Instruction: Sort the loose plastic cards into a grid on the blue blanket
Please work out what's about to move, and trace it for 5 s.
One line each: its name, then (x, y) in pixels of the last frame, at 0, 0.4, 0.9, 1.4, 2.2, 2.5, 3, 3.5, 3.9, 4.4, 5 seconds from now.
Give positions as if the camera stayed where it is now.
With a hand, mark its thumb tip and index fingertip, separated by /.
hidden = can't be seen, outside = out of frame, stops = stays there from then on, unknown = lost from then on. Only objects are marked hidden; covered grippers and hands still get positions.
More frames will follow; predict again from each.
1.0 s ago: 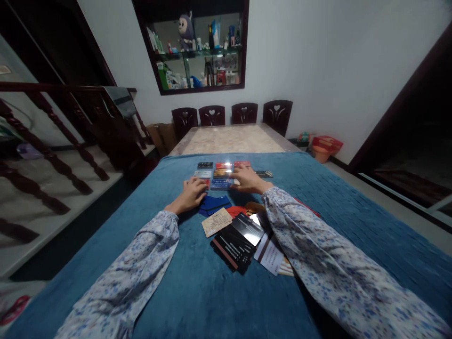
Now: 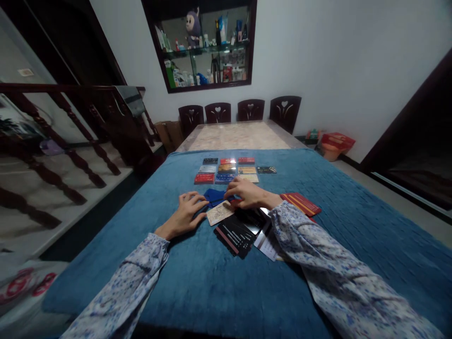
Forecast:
beige printed card: (220, 213) (219, 214) (218, 213) (218, 211) (214, 204) (212, 203) (212, 200) (211, 198) (211, 197) (212, 196) (215, 197)
left hand: (205, 213)/(211, 205) (210, 225)/(216, 216) (212, 224)/(215, 219) (208, 220)/(211, 221) (202, 207)/(210, 201) (200, 207)/(207, 199) (199, 203)/(204, 196) (198, 200)/(202, 192) (202, 204)/(203, 190) (202, 205)/(204, 190) (205, 205)/(208, 193)
right hand: (231, 205)/(222, 200) (229, 213)/(224, 208) (232, 214)/(226, 210) (228, 210)/(225, 210) (223, 199)/(217, 198) (222, 200)/(215, 192) (224, 202)/(217, 192) (224, 201)/(216, 189) (224, 199)/(216, 188) (223, 202)/(218, 189) (226, 203)/(222, 193)

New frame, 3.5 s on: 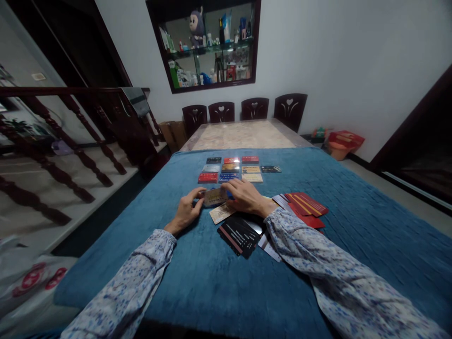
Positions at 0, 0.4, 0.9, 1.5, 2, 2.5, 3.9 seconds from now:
beige printed card: (215, 197) (214, 196) (216, 195) (219, 196) (228, 191) (241, 183) (250, 176)
left hand: (202, 199)/(206, 191) (206, 203)/(207, 189) (206, 204)/(207, 189) (209, 204)/(212, 192) (217, 197)/(221, 187) (230, 189)/(234, 180) (241, 183)/(243, 177)
right hand: (228, 200)/(220, 188) (228, 198)/(220, 187) (227, 202)/(221, 188) (229, 203)/(226, 193) (238, 197)/(236, 189) (252, 188)/(250, 182) (260, 182)/(259, 180)

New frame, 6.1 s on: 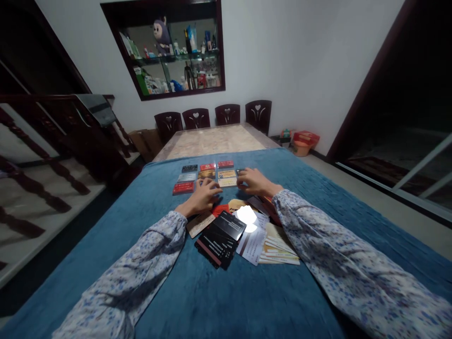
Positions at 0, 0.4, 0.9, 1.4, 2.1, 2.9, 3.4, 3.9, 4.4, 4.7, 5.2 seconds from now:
glossy black card with white text: (230, 225) (230, 225) (234, 221) (233, 212) (229, 201) (227, 194) (229, 193) (229, 193) (228, 192) (227, 192) (221, 192)
left hand: (216, 199)/(224, 195) (219, 217)/(226, 213) (224, 225)/(234, 216) (226, 218)/(231, 212) (221, 203)/(227, 204) (214, 200)/(221, 194) (215, 203)/(222, 192) (215, 202)/(221, 188) (215, 202)/(220, 186) (216, 203)/(219, 189) (209, 201)/(215, 187)
right hand: (241, 187)/(239, 188) (238, 200)/(236, 201) (237, 206)/(237, 208) (233, 217)/(234, 211) (238, 201)/(230, 200) (239, 198)/(233, 189) (240, 200)/(232, 188) (239, 201)/(231, 186) (238, 199)/(232, 184) (237, 200)/(233, 188) (230, 199)/(231, 191)

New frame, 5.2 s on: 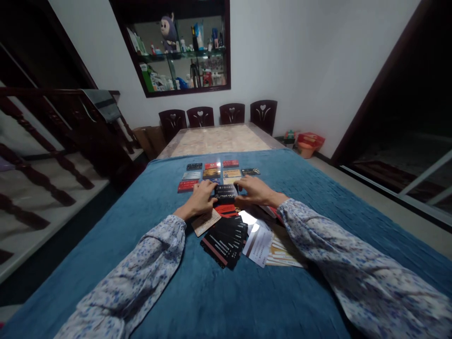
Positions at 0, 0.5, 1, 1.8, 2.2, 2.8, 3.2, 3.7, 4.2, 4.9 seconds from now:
glossy black card with white text: (226, 191) (212, 184) (201, 178) (195, 167) stops
left hand: (214, 200)/(220, 186) (202, 194)/(207, 184) (195, 187)/(196, 178) (187, 176)/(191, 169) (186, 173)/(190, 167) (187, 172)/(190, 166) (188, 172)/(192, 168) (188, 173)/(190, 171) (187, 173)/(190, 172) (185, 174)/(191, 166)
right hand: (236, 199)/(236, 190) (222, 193)/(222, 186) (210, 184)/(209, 178) (203, 175)/(205, 171) (202, 172)/(203, 168) (201, 170)/(201, 166) (201, 170)/(201, 166) (202, 172)/(201, 168) (203, 171)/(201, 169) (200, 170)/(200, 163)

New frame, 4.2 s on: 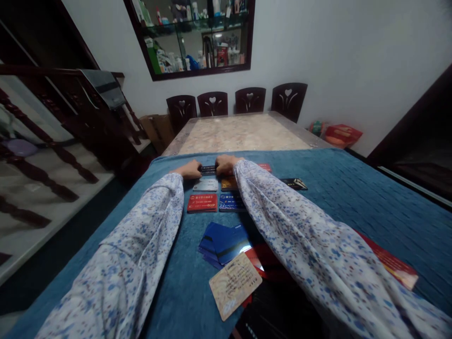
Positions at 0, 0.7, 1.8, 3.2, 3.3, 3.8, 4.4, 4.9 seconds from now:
beige printed card: (235, 285) (235, 285) (235, 285) (235, 285) (235, 286) (235, 290) (233, 294) (233, 296)
left hand: (198, 176)/(201, 174) (195, 177)/(203, 166) (198, 192)/(201, 192) (217, 271)/(220, 259) (220, 282)/(223, 266) (225, 309)/(228, 285) (216, 302)/(221, 302) (217, 304)/(211, 308)
right hand: (219, 175)/(216, 171) (215, 173)/(215, 163) (231, 187)/(229, 189) (247, 253)/(240, 244) (247, 259)/(240, 251) (255, 267)/(247, 268) (248, 266)/(242, 268) (247, 269)/(245, 274)

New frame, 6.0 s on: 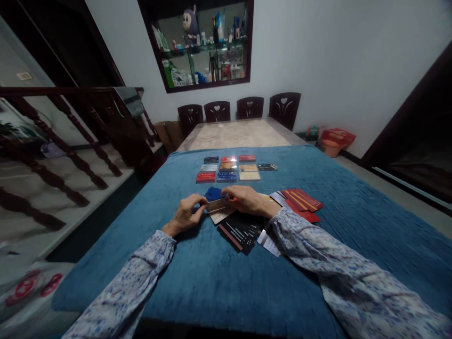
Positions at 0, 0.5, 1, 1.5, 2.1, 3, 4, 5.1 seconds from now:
beige printed card: (218, 205) (217, 202) (217, 201) (217, 199) (218, 199) (232, 189) (249, 177) (248, 175)
left hand: (205, 205)/(206, 206) (205, 205)/(209, 202) (209, 211)/(211, 197) (209, 209)/(211, 194) (210, 208)/(211, 195) (223, 197)/(225, 185) (239, 185)/(242, 176) (240, 181)/(240, 177)
right hand: (226, 201)/(220, 197) (227, 204)/(218, 195) (228, 200)/(217, 191) (228, 205)/(219, 190) (230, 207)/(227, 197) (245, 195)/(243, 191) (260, 184)/(259, 180) (259, 180)/(257, 178)

